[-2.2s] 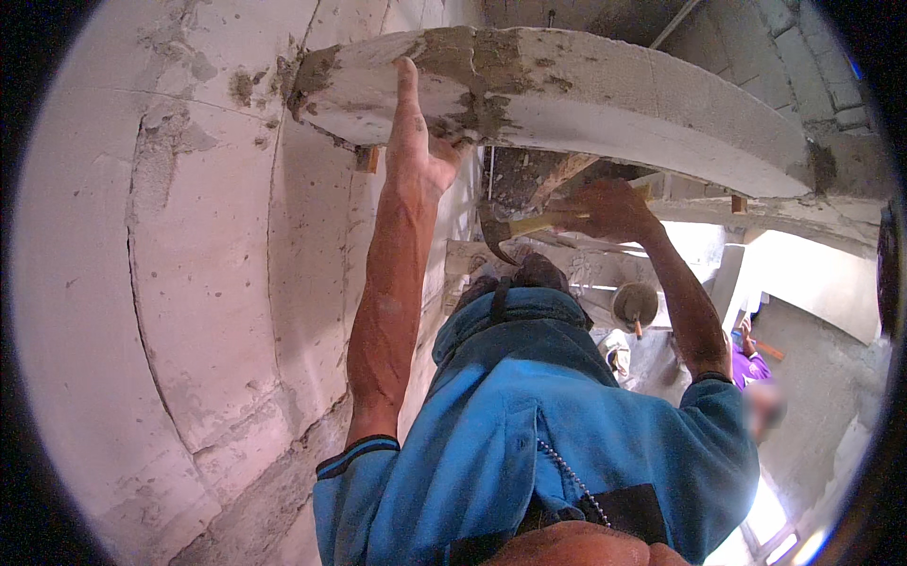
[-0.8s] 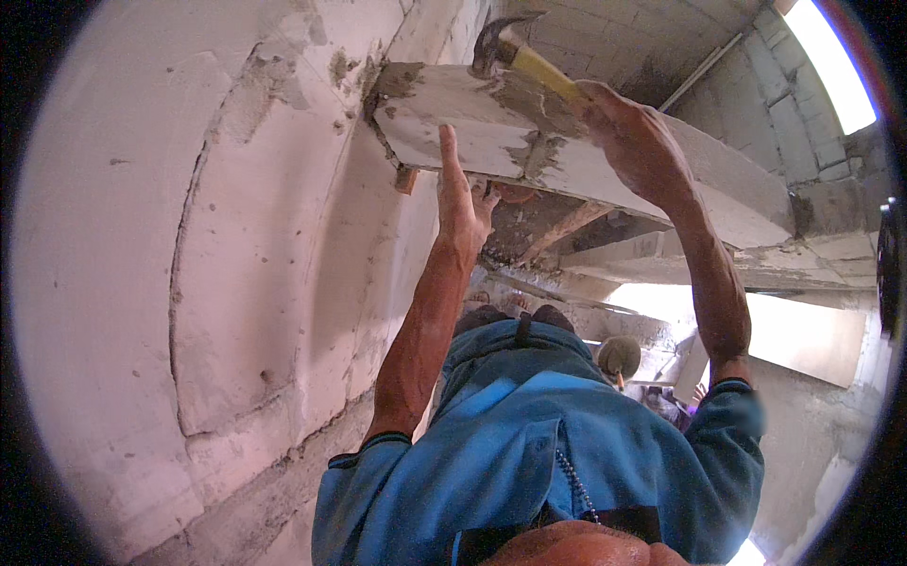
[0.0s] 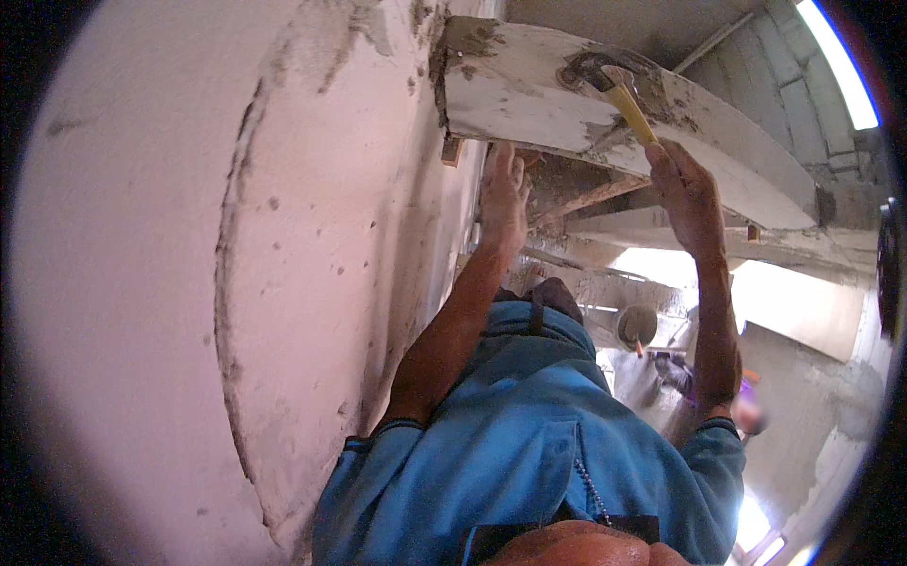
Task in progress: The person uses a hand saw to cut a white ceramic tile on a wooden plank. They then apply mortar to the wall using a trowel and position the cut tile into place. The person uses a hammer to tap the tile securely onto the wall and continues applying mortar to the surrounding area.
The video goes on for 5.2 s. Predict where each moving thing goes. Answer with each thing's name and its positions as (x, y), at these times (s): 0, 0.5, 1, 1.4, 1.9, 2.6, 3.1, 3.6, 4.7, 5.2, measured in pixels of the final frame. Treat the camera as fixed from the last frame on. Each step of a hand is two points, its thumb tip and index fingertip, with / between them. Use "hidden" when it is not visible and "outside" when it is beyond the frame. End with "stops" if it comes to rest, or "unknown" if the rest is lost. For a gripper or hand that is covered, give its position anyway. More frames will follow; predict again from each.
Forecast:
yellow-handled claw hammer: (624, 102) (492, 225) (488, 174) (522, 263) (588, 310) (592, 297) stops
small mortar bucket: (636, 325) (636, 325) (636, 325) (636, 325) (636, 325) hidden hidden (636, 325) (570, 243) (508, 243)
orange-handled trowel: (639, 344) (639, 344) (639, 344) (639, 344) (639, 344) hidden hidden (631, 339) (734, 169) (513, 73)
left hand: (504, 148)/(503, 144) (487, 262)/(482, 259) (471, 251)/(469, 245) (459, 270)/(456, 269) (478, 262)/(469, 269) (473, 265)/(453, 261) (607, 320)/(605, 323) (646, 315)/(639, 309) (564, 225)/(546, 230) (530, 212)/(524, 226)
right hand: (653, 157)/(650, 153) (534, 233)/(529, 219) (519, 198)/(517, 185) (526, 286)/(521, 283) (568, 313)/(566, 318) (564, 306)/(567, 305) (636, 341)/(634, 345) (630, 346)/(634, 348) (724, 275)/(737, 249) (550, 185)/(557, 123)

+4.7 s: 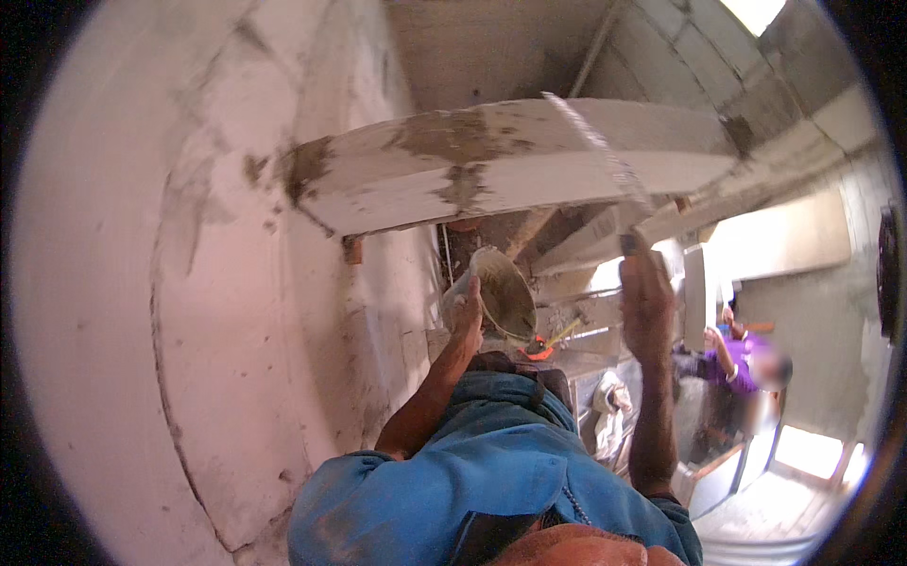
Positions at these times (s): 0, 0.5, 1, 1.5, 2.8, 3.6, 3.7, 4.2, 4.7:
small mortar bucket: (493, 294) (434, 313) (469, 305) (485, 309) (471, 315) (460, 322) (460, 320) (466, 317) (464, 330)
orange-handled trowel: (602, 158) (348, 179) (573, 162) (373, 206) (582, 160) (536, 206) (552, 206) (520, 217) (412, 248)
left hand: (479, 280)/(474, 288) (441, 280)/(450, 292) (448, 289)/(447, 295) (435, 290)/(451, 292) (439, 297)/(452, 301) (431, 314)/(438, 311) (429, 311)/(439, 309) (433, 307)/(446, 308) (469, 343)/(442, 319)
right hand: (625, 269)/(633, 236) (414, 260)/(394, 207) (558, 251)/(572, 206) (421, 294)/(415, 243) (598, 225)/(603, 205) (570, 241)/(577, 227) (579, 247)/(588, 231) (544, 249)/(549, 229) (459, 297)/(452, 284)

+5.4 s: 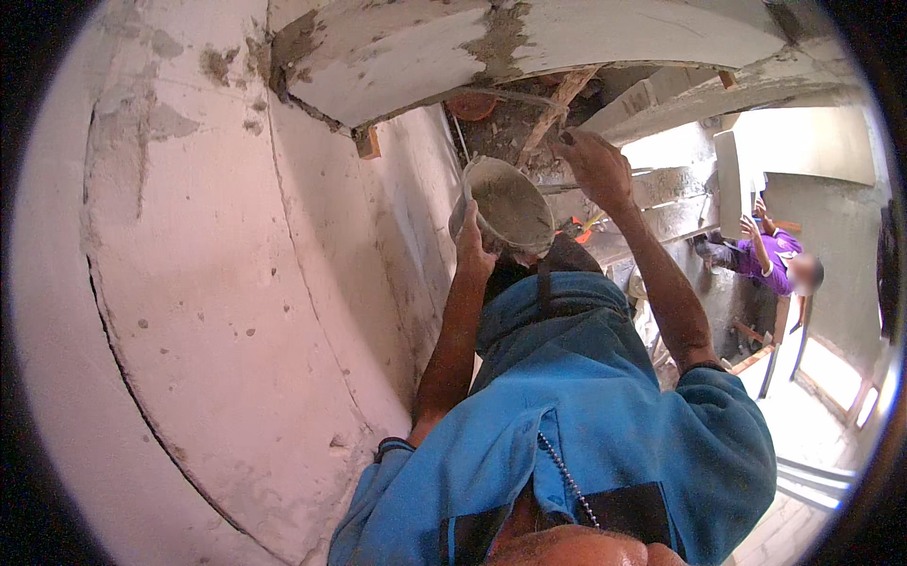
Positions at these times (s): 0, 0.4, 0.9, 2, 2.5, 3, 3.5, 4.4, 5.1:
small mortar bucket: (505, 209) (509, 214) (512, 206) (528, 193) (532, 171) (530, 174) (530, 181) (521, 184) (521, 195)
orange-handled trowel: (522, 99) (586, 84) (679, 124) (550, 208) (550, 175) (486, 51) outside (466, 5) (458, 10)
left hand: (501, 227)/(477, 195) (472, 213)/(472, 203) (475, 199)/(480, 199) (517, 162)/(509, 162) (457, 167)/(475, 167) (507, 216)/(467, 161) (483, 179)/(485, 172) (488, 187)/(472, 162) (480, 180)/(473, 171)
right hand: (566, 160)/(563, 143) (622, 128)/(628, 112) (688, 178)/(689, 169) (566, 225)/(569, 216) (615, 193)/(616, 209) (631, 45)/(607, 58) outside (522, 95)/(515, 56) (514, 65)/(490, 104)

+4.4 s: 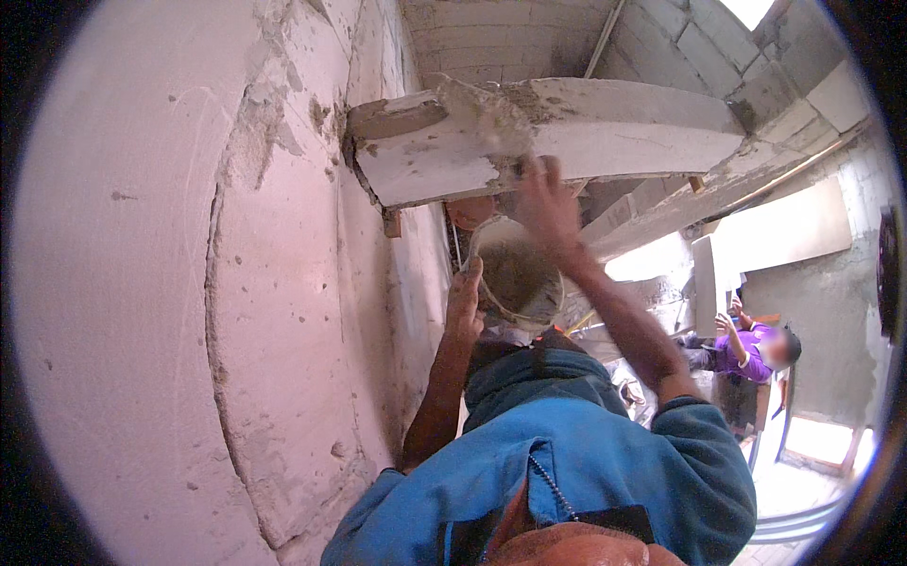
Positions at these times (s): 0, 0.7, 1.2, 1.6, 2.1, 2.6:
small mortar bucket: (514, 276) (513, 287) (514, 281) (524, 281) (533, 257) (526, 260)
orange-handled trowel: (492, 122) (490, 127) (543, 279) (518, 303) (545, 253) (530, 76)
left hand: (487, 274)/(475, 255) (480, 270)/(474, 264) (488, 258)/(482, 257) (504, 233)/(498, 244) (480, 221)/(487, 230) (474, 230)/(485, 240)
right hand: (524, 200)/(522, 168) (523, 174)/(501, 202) (580, 316)/(587, 305) (540, 314)/(555, 317) (591, 270)/(597, 283) (621, 107)/(612, 102)

